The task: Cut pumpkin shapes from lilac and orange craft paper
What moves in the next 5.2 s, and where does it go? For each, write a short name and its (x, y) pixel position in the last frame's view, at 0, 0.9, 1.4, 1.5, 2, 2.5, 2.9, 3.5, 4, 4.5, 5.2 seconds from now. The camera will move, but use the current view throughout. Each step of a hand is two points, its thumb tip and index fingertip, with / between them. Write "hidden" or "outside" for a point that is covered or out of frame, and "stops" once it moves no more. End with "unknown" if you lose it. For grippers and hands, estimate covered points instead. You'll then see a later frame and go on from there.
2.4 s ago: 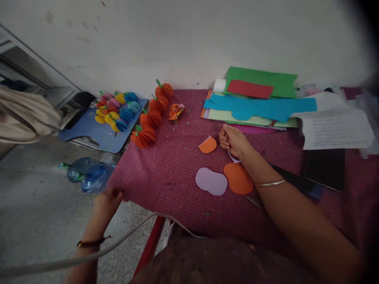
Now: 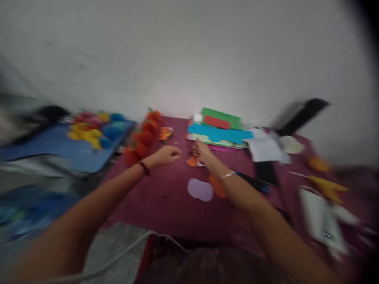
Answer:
left hand: (179, 157)/(180, 160) (176, 142)/(178, 144) (181, 130)/(182, 128) (180, 135)/(181, 132) (178, 129)/(180, 130) (185, 129)/(187, 129) (188, 135)/(188, 138) (191, 134)/(191, 137) (187, 127)/(186, 129) (183, 133)/(181, 137) (184, 131)/(185, 132)

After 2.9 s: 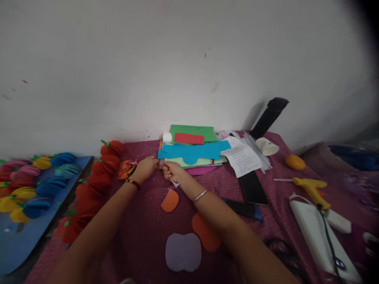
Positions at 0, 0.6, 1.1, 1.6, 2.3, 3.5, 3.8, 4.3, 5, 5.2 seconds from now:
left hand: (157, 164)/(158, 167) (160, 164)/(162, 167) (155, 154)/(156, 156) (151, 163)/(150, 168) (152, 161)/(153, 162) (156, 164)/(156, 167) (156, 164)/(155, 167) (157, 161)/(158, 161) (146, 168)/(146, 170) (146, 168)/(147, 171)

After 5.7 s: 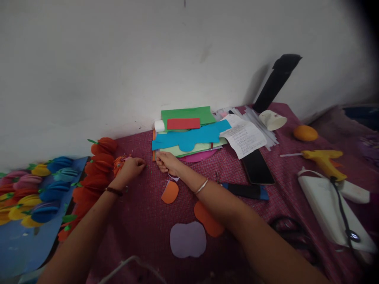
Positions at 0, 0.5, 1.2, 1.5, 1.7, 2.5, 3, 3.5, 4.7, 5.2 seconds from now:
bunch of lilac paper scraps: (174, 178) (174, 177) (174, 177) (174, 177) (174, 175) (174, 178) (173, 176) (144, 168) (129, 161) (129, 161)
left hand: (144, 165)/(146, 168) (146, 168)/(146, 170) (149, 168)/(151, 170) (161, 154)/(162, 158) (166, 157)/(170, 157) (126, 171)/(121, 176) (130, 158)/(134, 159) (129, 162)/(118, 152) (135, 159)/(137, 148) (181, 192)/(183, 180)
right hand: (155, 153)/(158, 159) (156, 154)/(158, 159) (155, 154)/(158, 159) (159, 146)/(158, 156) (162, 146)/(162, 153) (157, 148)/(161, 158) (155, 156)/(154, 156) (128, 153)/(124, 149) (180, 172)/(177, 173) (228, 209)/(219, 210)

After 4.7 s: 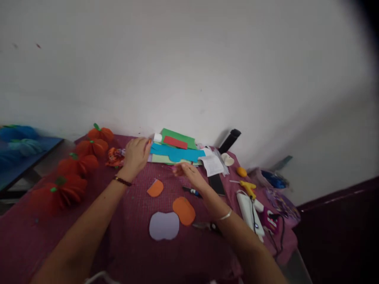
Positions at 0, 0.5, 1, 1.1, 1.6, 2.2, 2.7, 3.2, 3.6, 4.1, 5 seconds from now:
orange paper pumpkin cutout: (184, 211) (184, 211) (184, 211) (184, 211) (184, 211) (184, 211) (188, 213) (160, 196) (153, 203) (175, 209) (180, 189)
lilac paper pumpkin cutout: (164, 226) (164, 226) (164, 226) (164, 226) (164, 226) (164, 226) (164, 226) (164, 226) (166, 213) (179, 193) hidden
left hand: (151, 148)/(151, 143) (168, 187)/(169, 181) (155, 173)/(159, 170) (157, 175)/(159, 174) (153, 184)/(151, 186) (178, 203)/(179, 198) (187, 211)/(186, 206) (160, 195)/(156, 191) (155, 196)/(150, 192) (167, 198)/(164, 198) (144, 181)/(143, 180)
right hand: (181, 164)/(174, 168) (200, 200)/(195, 201) (193, 211)/(189, 204) (192, 211)/(189, 202) (187, 198)/(184, 198) (192, 192)/(188, 193) (198, 191)/(195, 191) (176, 225)/(178, 208) (174, 214)/(174, 211) (180, 199)/(180, 196) (187, 196)/(183, 195)

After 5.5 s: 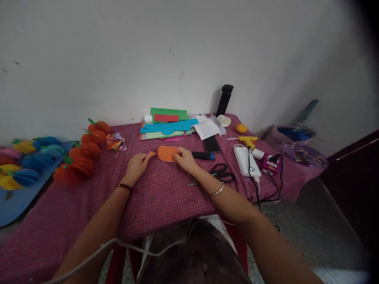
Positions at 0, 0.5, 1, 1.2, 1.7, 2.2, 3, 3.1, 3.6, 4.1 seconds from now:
orange paper pumpkin cutout: (168, 154) (169, 154) (169, 153) (169, 153) (173, 144) (164, 152) (169, 149) (166, 152) (163, 164) (161, 166)
creased lilac paper pumpkin cutout: hidden hidden (149, 156) (143, 157) (150, 158) (160, 164) (164, 157) (161, 161) (164, 155) (164, 161)
left hand: (151, 157)/(150, 162) (153, 160)/(151, 160) (149, 156)/(147, 160) (142, 154)/(141, 157) (151, 162)/(150, 159) (161, 160)/(163, 159) (150, 156)/(146, 150) (152, 157)/(152, 150) (160, 168)/(162, 161) (158, 169)/(161, 164)
right hand: (175, 154)/(175, 156) (174, 154)/(174, 156) (175, 154)/(175, 156) (174, 154)/(174, 155) (178, 149)/(177, 144) (168, 156)/(168, 155) (175, 152)/(175, 152) (173, 155)/(172, 155) (172, 164)/(174, 164) (168, 167)/(162, 159)

